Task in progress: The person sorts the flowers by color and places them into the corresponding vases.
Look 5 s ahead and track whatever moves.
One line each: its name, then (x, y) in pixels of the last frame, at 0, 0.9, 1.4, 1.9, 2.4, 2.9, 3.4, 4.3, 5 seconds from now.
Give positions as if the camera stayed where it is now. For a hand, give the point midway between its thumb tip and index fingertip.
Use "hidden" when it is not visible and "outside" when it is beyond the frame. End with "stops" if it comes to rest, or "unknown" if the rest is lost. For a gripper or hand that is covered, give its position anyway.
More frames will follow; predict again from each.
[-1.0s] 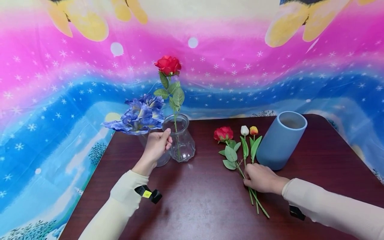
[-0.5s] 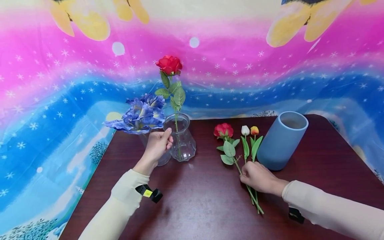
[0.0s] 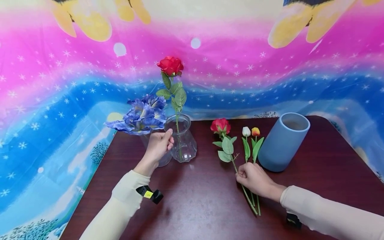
red rose: (230, 155) (231, 140) (234, 128) (235, 115) (239, 106) (237, 97) (233, 88) (216, 77) (202, 75)
right hand: (244, 178) (239, 168) (239, 158) (237, 148) (235, 139) (227, 129) (218, 120) (199, 108) (187, 102)

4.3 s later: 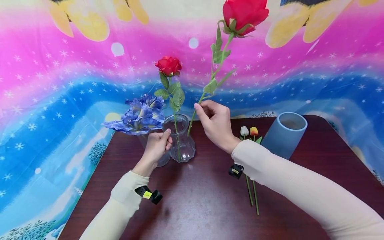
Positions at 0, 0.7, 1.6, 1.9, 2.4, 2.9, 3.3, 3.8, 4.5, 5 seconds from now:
red rose: (214, 77) (199, 75) (192, 87) (189, 90) (187, 94) (186, 97) (182, 100) (190, 112) stops
right hand: (197, 108) (185, 102) (179, 112) (179, 115) (177, 119) (177, 121) (176, 126) (176, 127) (179, 125) (182, 126)

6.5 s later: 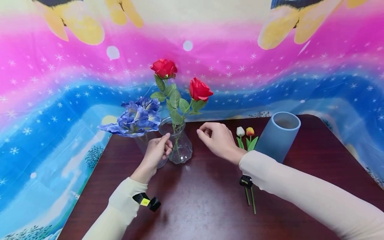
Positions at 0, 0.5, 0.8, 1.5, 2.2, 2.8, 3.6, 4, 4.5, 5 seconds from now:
left hand: (171, 141) (177, 143) (179, 143) (183, 143) (188, 141) (194, 141) (204, 141) (208, 144) (217, 150) (226, 157)
right hand: (199, 132) (207, 130) (209, 130) (216, 131) (228, 121) (246, 111) (278, 107) (282, 112) (286, 113) (287, 114)

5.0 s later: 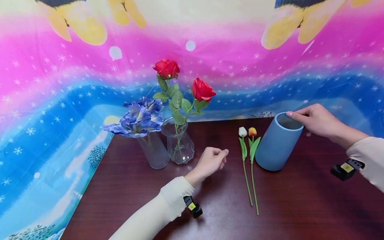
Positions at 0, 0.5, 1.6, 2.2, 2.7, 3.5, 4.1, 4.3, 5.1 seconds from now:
white tulip: (244, 162) (244, 162) (243, 162) (241, 161) (240, 161) (239, 164) (241, 158) (241, 154) (247, 145)
left hand: (228, 158) (237, 165) (249, 172) (246, 172) (247, 172) (244, 174) (244, 168) (244, 167) (253, 160)

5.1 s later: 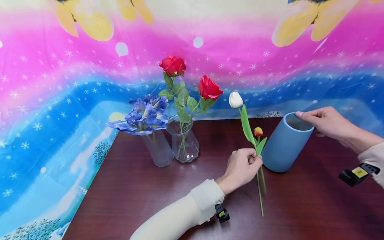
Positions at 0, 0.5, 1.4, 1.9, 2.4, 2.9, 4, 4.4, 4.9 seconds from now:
white tulip: (255, 146) (255, 138) (251, 109) (254, 95) (260, 83) (270, 82) (289, 102) (292, 103) (291, 105)
left hand: (260, 161) (262, 153) (264, 125) (267, 110) (273, 99) (285, 98) (292, 119) stops

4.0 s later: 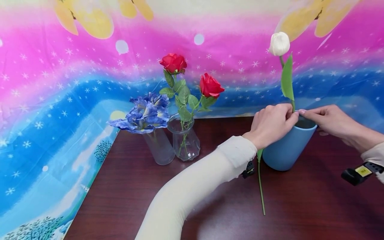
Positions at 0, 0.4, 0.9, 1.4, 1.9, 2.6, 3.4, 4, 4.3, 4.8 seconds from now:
white tulip: (292, 100) (296, 101) (295, 103) (290, 110) stops
left hand: (295, 118) (296, 119) (296, 120) (297, 121) (295, 120) (283, 121) (268, 129) (262, 143) (261, 152) (260, 164)

